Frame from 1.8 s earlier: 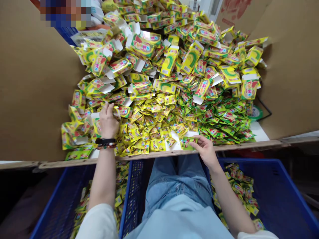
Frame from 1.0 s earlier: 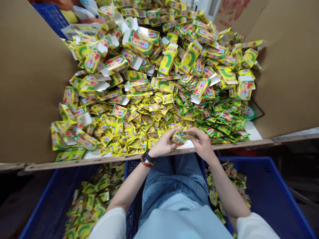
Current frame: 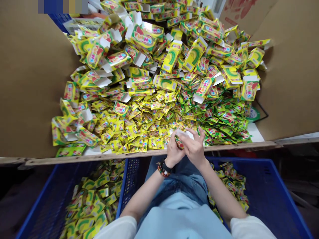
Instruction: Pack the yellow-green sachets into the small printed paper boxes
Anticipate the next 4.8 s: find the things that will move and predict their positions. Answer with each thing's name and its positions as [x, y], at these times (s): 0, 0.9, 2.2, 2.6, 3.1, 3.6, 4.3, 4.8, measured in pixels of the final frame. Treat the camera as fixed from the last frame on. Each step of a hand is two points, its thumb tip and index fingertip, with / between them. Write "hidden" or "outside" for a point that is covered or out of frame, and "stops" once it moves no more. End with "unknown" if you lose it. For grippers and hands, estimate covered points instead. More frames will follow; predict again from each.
small yellow printed paper box: [87, 137] [87, 137] [87, 137] [87, 137] [83, 133] [175, 141] [177, 145] [178, 146]
bunch of yellow-green sachets: hidden hidden [185, 138] [182, 142] [192, 137] [185, 136] hidden hidden
left hand: [186, 143]/[179, 130] [187, 145]/[181, 135] [182, 135]/[181, 142] [175, 144]/[169, 137] [102, 131]/[81, 137] [175, 147]/[174, 134] [181, 148]/[176, 136] [183, 150]/[175, 139]
right hand: [183, 140]/[176, 136] [180, 141]/[176, 135] [189, 135]/[189, 138] [183, 142]/[183, 142] [192, 137]/[192, 134] [184, 135]/[181, 133] [179, 139]/[177, 136] [182, 142]/[184, 128]

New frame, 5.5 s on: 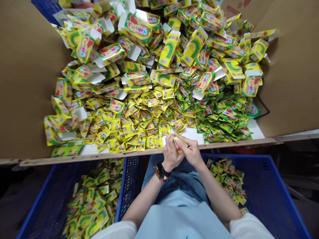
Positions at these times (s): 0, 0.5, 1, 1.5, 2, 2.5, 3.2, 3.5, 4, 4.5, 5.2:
small yellow printed paper box: [178, 144] [179, 149] [197, 165] [197, 158] hidden hidden hidden hidden hidden hidden hidden
small yellow printed paper box: [204, 83] [204, 83] [204, 83] [204, 83] [204, 83] [204, 83] [210, 83] [191, 129] [182, 141] [185, 142] [181, 144]
bunch of yellow-green sachets: hidden hidden hidden hidden [213, 136] [187, 129] [226, 136] [216, 123] [195, 131] [192, 136] hidden
left hand: [184, 147]/[176, 135] [183, 156]/[179, 139] [192, 164]/[194, 149] [184, 162]/[189, 148] [169, 128]/[169, 126] [182, 129]/[186, 129] [199, 90]/[206, 88] [188, 136]/[194, 123] [188, 149]/[180, 132] [184, 151]/[183, 136] [184, 150]/[181, 136]
right hand: [176, 141]/[172, 133] [185, 146]/[180, 134] [213, 162]/[207, 152] [200, 154]/[200, 146] [216, 137]/[218, 134] [189, 130]/[190, 127] [223, 137]/[225, 134] [215, 126]/[219, 123] [193, 132]/[195, 129] [194, 137]/[187, 136] [186, 135]/[181, 130]

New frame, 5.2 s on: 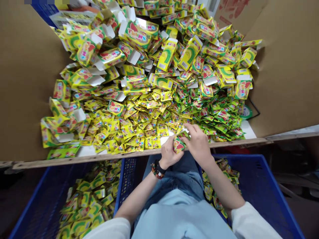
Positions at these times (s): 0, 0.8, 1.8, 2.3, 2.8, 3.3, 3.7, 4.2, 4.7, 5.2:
small yellow printed paper box: [167, 54] [167, 54] [167, 54] [167, 54] [168, 51] [182, 122] [176, 141] stops
bunch of yellow-green sachets: hidden hidden [200, 127] [184, 130] [197, 132] [203, 119] [184, 137] hidden hidden hidden
left hand: [181, 150]/[179, 136] [182, 147]/[175, 134] [173, 124]/[170, 124] [186, 132]/[179, 134] [174, 64]/[164, 51] [184, 134]/[184, 129] [178, 149]/[175, 135] [181, 149]/[174, 134] stops
right hand: [184, 135]/[179, 130] [178, 142]/[174, 136] [199, 128]/[196, 127] [187, 128]/[187, 127] [197, 133]/[197, 130] [203, 119]/[202, 116] [185, 137]/[181, 135] [180, 137]/[174, 135] [176, 144]/[172, 136] [178, 139]/[175, 133]

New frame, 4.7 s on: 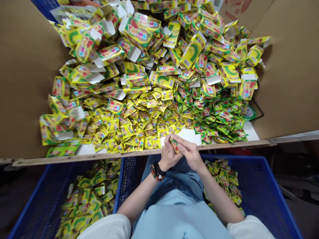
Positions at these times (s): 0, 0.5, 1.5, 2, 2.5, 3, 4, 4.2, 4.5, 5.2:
small yellow printed paper box: [174, 144] [177, 144] [181, 146] [226, 162] hidden hidden hidden hidden hidden hidden
small yellow printed paper box: [115, 106] [115, 106] [115, 106] [115, 106] [115, 106] [115, 106] [159, 134] [168, 139] [171, 145] [167, 145]
bunch of yellow-green sachets: hidden hidden hidden hidden [199, 134] [175, 132] [183, 128] [174, 132] hidden hidden
left hand: [182, 149]/[173, 135] [182, 148]/[174, 135] [184, 151]/[181, 138] [183, 149]/[178, 136] [170, 130]/[170, 124] [175, 135]/[174, 134] [160, 139]/[153, 124] [169, 145]/[165, 131] [177, 148]/[170, 135] [171, 146]/[164, 135]
right hand: [176, 145]/[172, 137] [178, 140]/[176, 134] [181, 146]/[179, 140] [213, 157]/[212, 150] [200, 133]/[195, 131] [175, 134]/[173, 128] [185, 128]/[182, 126] [175, 131]/[168, 132] [178, 136]/[171, 137] [170, 145]/[162, 139]

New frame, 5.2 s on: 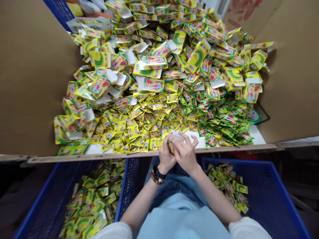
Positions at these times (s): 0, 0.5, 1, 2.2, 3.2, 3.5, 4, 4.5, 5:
small yellow printed paper box: [101, 85] [101, 85] [101, 85] [101, 85] [119, 97] [176, 133] [185, 144] [181, 143] [181, 144]
bunch of yellow-green sachets: hidden hidden hidden [184, 141] [191, 141] [192, 129] hidden hidden hidden
left hand: [176, 148]/[170, 136] [179, 151]/[173, 138] [177, 149]/[173, 137] [179, 135]/[183, 135] [123, 104]/[125, 91] [170, 138]/[173, 122] [186, 147]/[181, 134] [186, 149]/[179, 136] [182, 147]/[179, 136]
right hand: [176, 146]/[168, 140] [171, 148]/[167, 140] [171, 150]/[167, 138] [187, 138]/[186, 138] [193, 139]/[193, 136] [198, 130]/[198, 127] [183, 138]/[179, 134] [180, 146]/[176, 138] [179, 147]/[176, 139]

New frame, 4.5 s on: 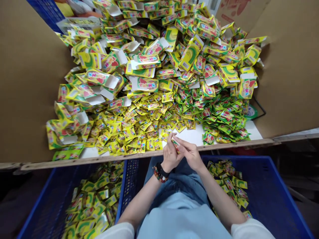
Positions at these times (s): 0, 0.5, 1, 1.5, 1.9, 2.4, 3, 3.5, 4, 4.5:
small yellow printed paper box: [146, 85] [146, 85] [146, 85] [146, 85] [146, 85] [146, 85] [149, 85] [170, 127] [171, 140] [170, 147]
bunch of yellow-green sachets: hidden hidden hidden hidden [171, 113] [167, 123] [183, 125] [178, 122] hidden hidden
left hand: [183, 148]/[175, 135] [178, 146]/[175, 135] [184, 149]/[179, 137] [167, 129]/[165, 124] [152, 119]/[154, 118] [169, 124]/[166, 122] [144, 85]/[142, 85] [176, 130]/[169, 121] [175, 140]/[170, 132] [178, 149]/[169, 141]
right hand: [176, 145]/[172, 137] [175, 147]/[172, 139] [176, 145]/[172, 142] [205, 153]/[203, 147] [164, 116]/[165, 116] [169, 123]/[172, 121] [182, 127]/[183, 123] [179, 122]/[176, 121] [176, 135]/[171, 133] [172, 140]/[171, 129]

